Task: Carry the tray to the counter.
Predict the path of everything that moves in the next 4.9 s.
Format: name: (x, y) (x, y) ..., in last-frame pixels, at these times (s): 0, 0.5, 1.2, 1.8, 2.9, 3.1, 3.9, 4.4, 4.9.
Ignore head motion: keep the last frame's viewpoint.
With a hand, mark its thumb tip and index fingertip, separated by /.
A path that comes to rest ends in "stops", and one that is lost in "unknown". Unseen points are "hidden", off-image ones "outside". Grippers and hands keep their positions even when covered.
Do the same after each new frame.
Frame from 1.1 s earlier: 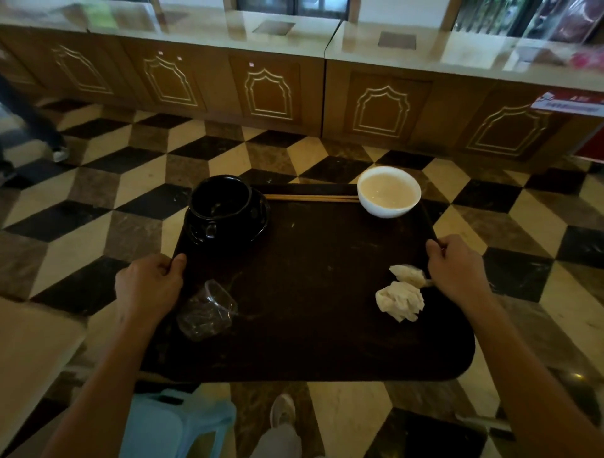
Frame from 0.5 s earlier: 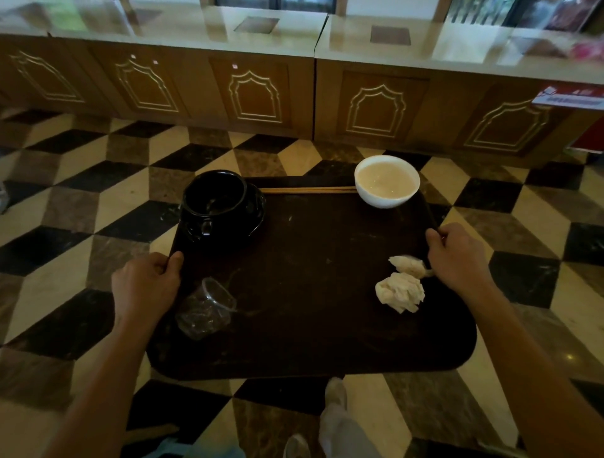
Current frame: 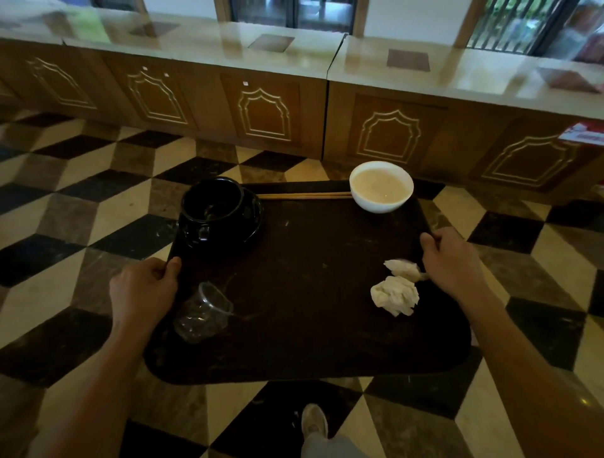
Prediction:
dark serving tray with dishes: (306, 280) (307, 223) (277, 151) (288, 118) (270, 69) (264, 63) (261, 46) (258, 36) (249, 29)
left hand: (176, 258)/(177, 274) (203, 202)/(202, 214) (198, 122)/(196, 136) (221, 98)/(220, 109) (216, 55)/(216, 64) (210, 50)/(209, 59) (214, 36)/(214, 44) (216, 26)/(216, 33) (212, 17)/(211, 24)
right hand: (424, 233)/(426, 243) (407, 186)/(408, 199) (361, 135)/(364, 145) (356, 100)/(359, 108) (323, 55)/(326, 61) (314, 48)/(317, 55) (303, 31)/(307, 38) (298, 25)/(301, 30) (288, 21)/(291, 27)

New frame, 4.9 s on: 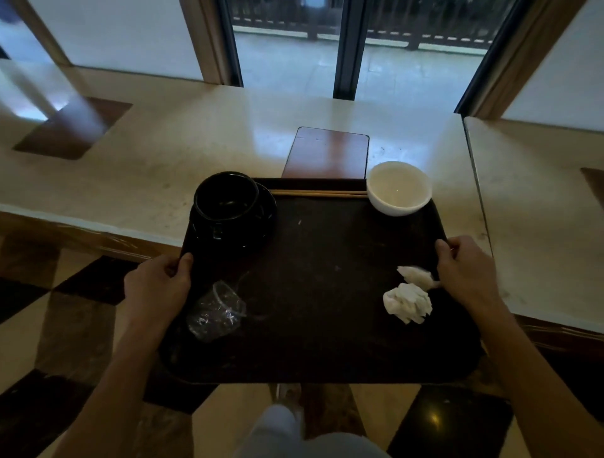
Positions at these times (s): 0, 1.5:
dark serving tray with dishes: (317, 280) (316, 193)
left hand: (189, 252)/(189, 268) (251, 173)/(249, 182)
right hand: (441, 241)/(444, 247) (388, 186)/(390, 195)

